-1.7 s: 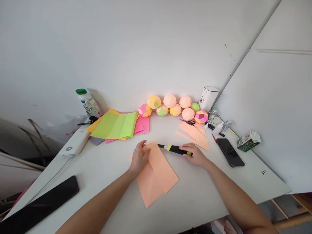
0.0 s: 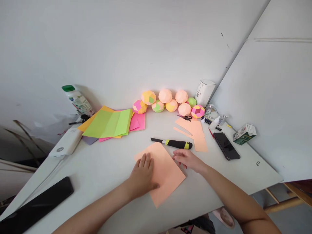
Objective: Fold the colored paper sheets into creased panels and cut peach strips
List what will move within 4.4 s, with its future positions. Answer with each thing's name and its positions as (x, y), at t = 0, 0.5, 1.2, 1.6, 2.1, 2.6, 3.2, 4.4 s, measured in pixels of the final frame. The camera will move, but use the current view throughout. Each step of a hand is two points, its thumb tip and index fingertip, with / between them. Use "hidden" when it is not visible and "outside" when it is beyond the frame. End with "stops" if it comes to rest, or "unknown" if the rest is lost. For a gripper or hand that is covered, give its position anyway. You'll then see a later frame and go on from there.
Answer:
black and yellow utility knife: (172, 143) (172, 143) (172, 143) (172, 143) (172, 143) (172, 143) (173, 146) (193, 186)
peach paper sheet: (160, 173) (162, 173) (157, 170) (155, 170) (154, 169) (155, 169) (152, 166) (152, 165)
left hand: (157, 184)/(154, 161) (161, 172)/(158, 159) (148, 156)/(153, 152) (147, 153)/(150, 152) (147, 154)/(150, 150) (152, 155)/(151, 148) (150, 152)/(152, 148) (150, 154)/(153, 156)
right hand: (174, 157)/(172, 155) (167, 174)/(160, 165) (160, 171)/(158, 169) (150, 154)/(147, 151) (158, 171)/(161, 171) (177, 203)/(179, 202) (180, 151)/(176, 146) (206, 195)/(198, 184)

